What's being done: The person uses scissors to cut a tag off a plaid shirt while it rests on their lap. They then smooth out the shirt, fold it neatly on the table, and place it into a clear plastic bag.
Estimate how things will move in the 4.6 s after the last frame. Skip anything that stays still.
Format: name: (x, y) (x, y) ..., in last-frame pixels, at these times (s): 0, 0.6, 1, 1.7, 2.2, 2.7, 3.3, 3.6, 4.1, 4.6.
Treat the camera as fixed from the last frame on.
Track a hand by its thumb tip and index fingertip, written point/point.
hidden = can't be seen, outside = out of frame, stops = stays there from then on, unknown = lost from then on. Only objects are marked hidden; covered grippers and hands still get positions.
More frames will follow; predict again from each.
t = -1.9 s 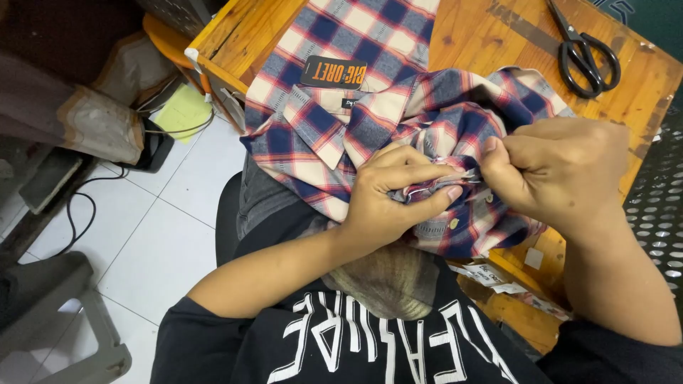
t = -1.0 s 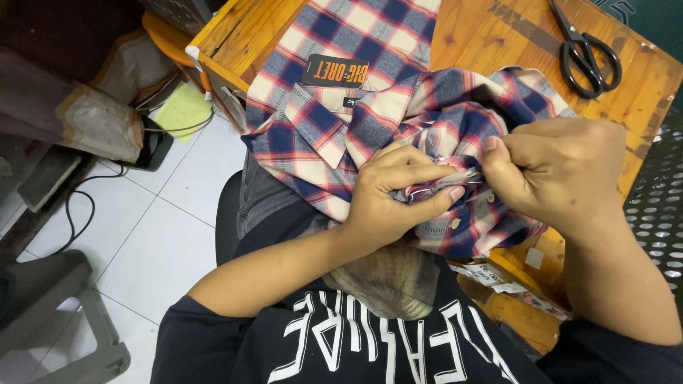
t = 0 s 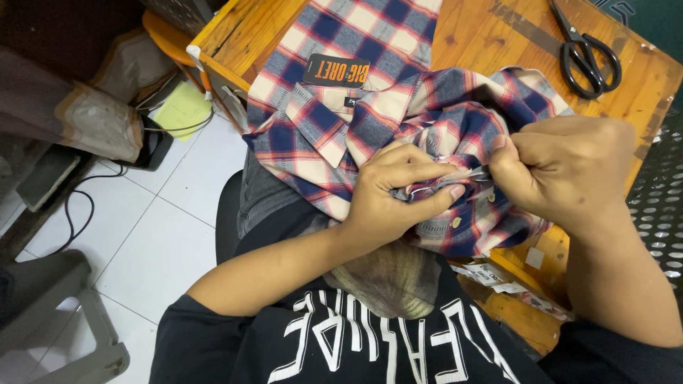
small silver thread snips: (479, 175) (483, 176) (483, 175) (476, 175) (477, 176) (473, 177) (467, 177) (466, 178) (461, 178) (456, 175)
right hand: (498, 130)/(544, 189) (503, 131)/(546, 189) (505, 129)/(547, 189) (498, 128)/(536, 186) (495, 132)/(538, 191) (493, 129)/(532, 191) (488, 132)/(523, 191) (489, 135)/(527, 192) (486, 134)/(519, 192) (477, 135)/(510, 194)

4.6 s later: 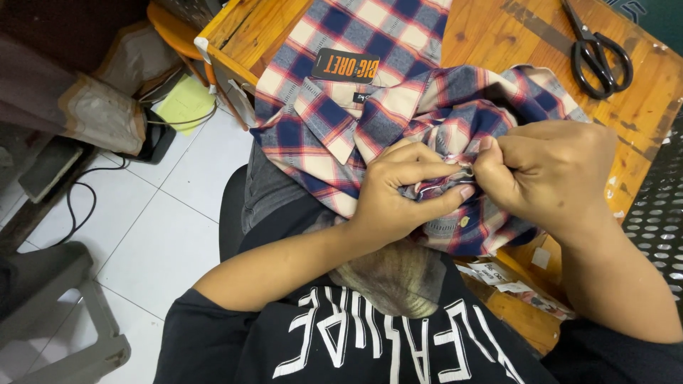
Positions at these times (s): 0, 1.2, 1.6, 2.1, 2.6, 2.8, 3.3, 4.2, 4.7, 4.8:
plaid shirt: (417, 118) (415, 120) (414, 119) (414, 119) (414, 120) (414, 120) (415, 119) (427, 118) stops
small silver thread snips: (468, 173) (460, 175) (459, 175) (451, 175) (449, 176) (445, 176) (460, 170) stops
left hand: (468, 189)/(465, 170) (466, 191)/(464, 170) (466, 189)/(457, 179) (462, 189)/(459, 179) (461, 191)/(457, 180) (461, 190)/(455, 184) (464, 194)/(459, 137) (441, 175)/(445, 164) (439, 170)/(444, 168) (439, 169)/(446, 163)
right hand: (491, 132)/(523, 192) (477, 135)/(517, 193) (474, 133)/(516, 192) (466, 136)/(510, 189) (465, 137)/(508, 188) (464, 137)/(504, 188) (480, 127)/(514, 182) (483, 133)/(511, 182) (475, 133)/(505, 178) (477, 137)/(502, 182)

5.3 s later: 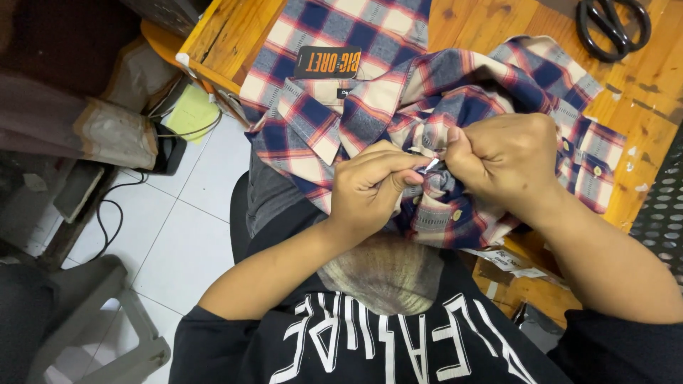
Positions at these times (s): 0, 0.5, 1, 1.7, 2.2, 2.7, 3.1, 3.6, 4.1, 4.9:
plaid shirt: (406, 115) (410, 114) (408, 115) (405, 116) (404, 115) (420, 113) (433, 118) (447, 118) (428, 124) (416, 124)
black-handled scissors: (608, 17) (608, 17) (608, 17) (608, 17) (608, 17) (608, 17) (608, 17) (608, 17) (601, 4) (576, 99)
small silver thread snips: (438, 163) (442, 163) (437, 165) (432, 167) (428, 165) hidden hidden hidden hidden (673, 96)
left hand: (414, 164)/(427, 160) (415, 165)/(425, 157) (418, 168)/(428, 162) (417, 168)/(424, 169) (423, 168)/(424, 170) (443, 187)/(431, 161) (429, 173)/(428, 160) (415, 171)/(404, 170) (389, 167)/(390, 164) (375, 156)/(380, 151)
right hand: (452, 126)/(491, 173) (458, 122)/(494, 173) (454, 128)/(490, 174) (445, 130)/(477, 173) (435, 127)/(460, 171) (463, 115)/(484, 162) outside (664, 18)/outside (593, 33)/outside (576, 174)/(547, 66)

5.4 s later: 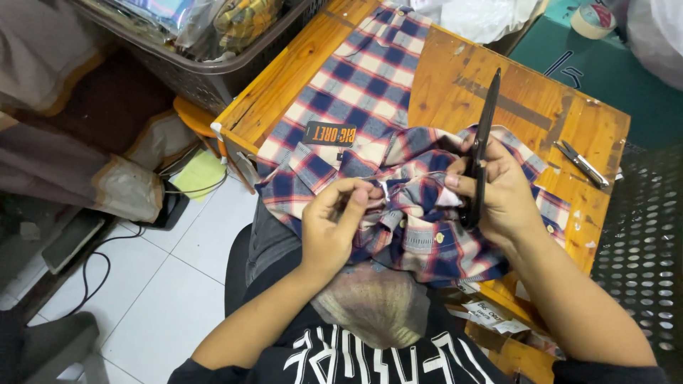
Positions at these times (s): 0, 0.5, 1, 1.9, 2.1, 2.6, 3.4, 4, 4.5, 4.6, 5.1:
plaid shirt: (403, 173) (396, 170) (385, 174) (367, 176) (371, 175) (376, 174) (389, 177) stops
black-handled scissors: (478, 158) (488, 178) (492, 212) (458, 227) (454, 235) (435, 284) (564, 234) (455, 215) (455, 195) (453, 194) (482, 204)
left hand: (367, 188)/(374, 188) (389, 210)/(391, 197) (398, 232)/(403, 202) (399, 232)/(391, 212) (403, 231)/(402, 219) (380, 229)/(403, 214) (397, 231)/(417, 228) (400, 242)/(415, 237) (428, 243)/(410, 197) (423, 230)/(413, 201) (410, 227)/(404, 216)
right hand: (444, 179)/(464, 149) (475, 196)/(489, 153) (498, 238)/(482, 190) (456, 225)/(487, 207) (448, 254)/(491, 205) (440, 272)/(451, 261) (525, 231)/(570, 215) (436, 235)/(464, 210) (428, 204)/(451, 186) (427, 204)/(450, 185) (472, 246)/(463, 184)

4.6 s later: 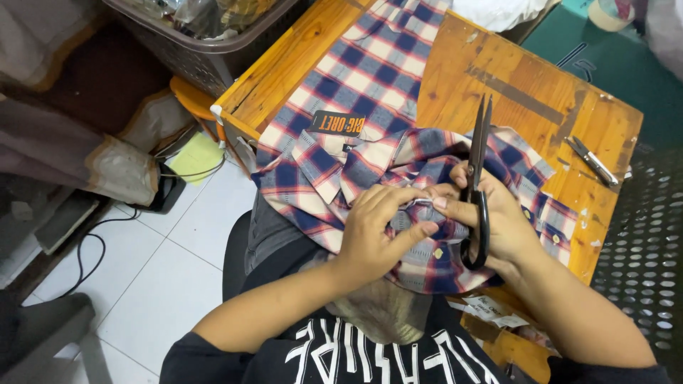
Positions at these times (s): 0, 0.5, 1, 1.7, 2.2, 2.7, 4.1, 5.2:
plaid shirt: (406, 169) (402, 170) (401, 170) (396, 173) (394, 173) (391, 173) (395, 171) (390, 176)
black-handled scissors: (476, 192) (513, 205) (493, 227) (472, 236) (472, 234) (470, 235) (507, 154) (507, 87)
left hand: (437, 227)/(426, 196) (422, 223)/(416, 211) (420, 236)/(423, 221) (425, 247)/(419, 231) (428, 246)/(424, 239) (430, 250)/(428, 244) (419, 254)/(427, 213) (333, 201)/(337, 198)
right hand: (438, 199)/(463, 180) (484, 244)/(477, 179) (482, 273)/(464, 203) (464, 287)/(453, 217) (472, 284)/(455, 218) (474, 274)/(452, 218) (491, 164)/(505, 125) (532, 96)/(523, 94)

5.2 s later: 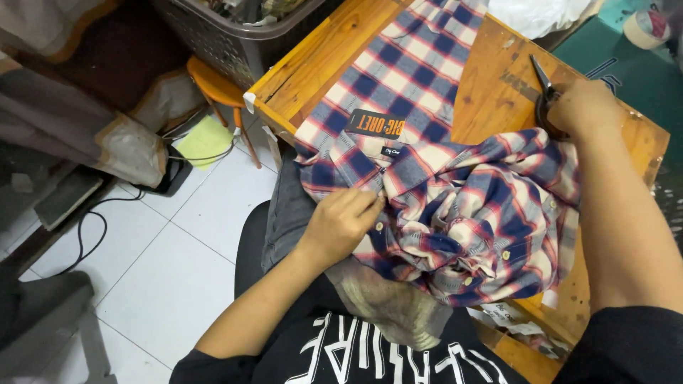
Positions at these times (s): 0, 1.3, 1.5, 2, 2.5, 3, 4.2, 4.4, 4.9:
plaid shirt: (438, 181) (452, 182) (441, 184) (438, 183) (452, 177) (464, 178) (459, 198) (454, 196) (457, 201)
black-handled scissors: (546, 98) (569, 104) stops
left hand: (376, 203)/(380, 200) (395, 311)/(406, 295) (392, 305)/(398, 298) (404, 293)/(400, 296) (399, 227)/(395, 210) (377, 202)/(371, 218) (374, 230)/(391, 233) (341, 200)/(349, 196) (344, 230)/(273, 171)
right hand: (571, 109)/(559, 106) (426, 265)/(427, 249) (453, 243)/(446, 239) (467, 225)/(457, 221) (436, 252)/(472, 205) (470, 240)/(436, 223) (450, 343)/(459, 318) (467, 361)/(458, 309) (559, 171)/(549, 195)

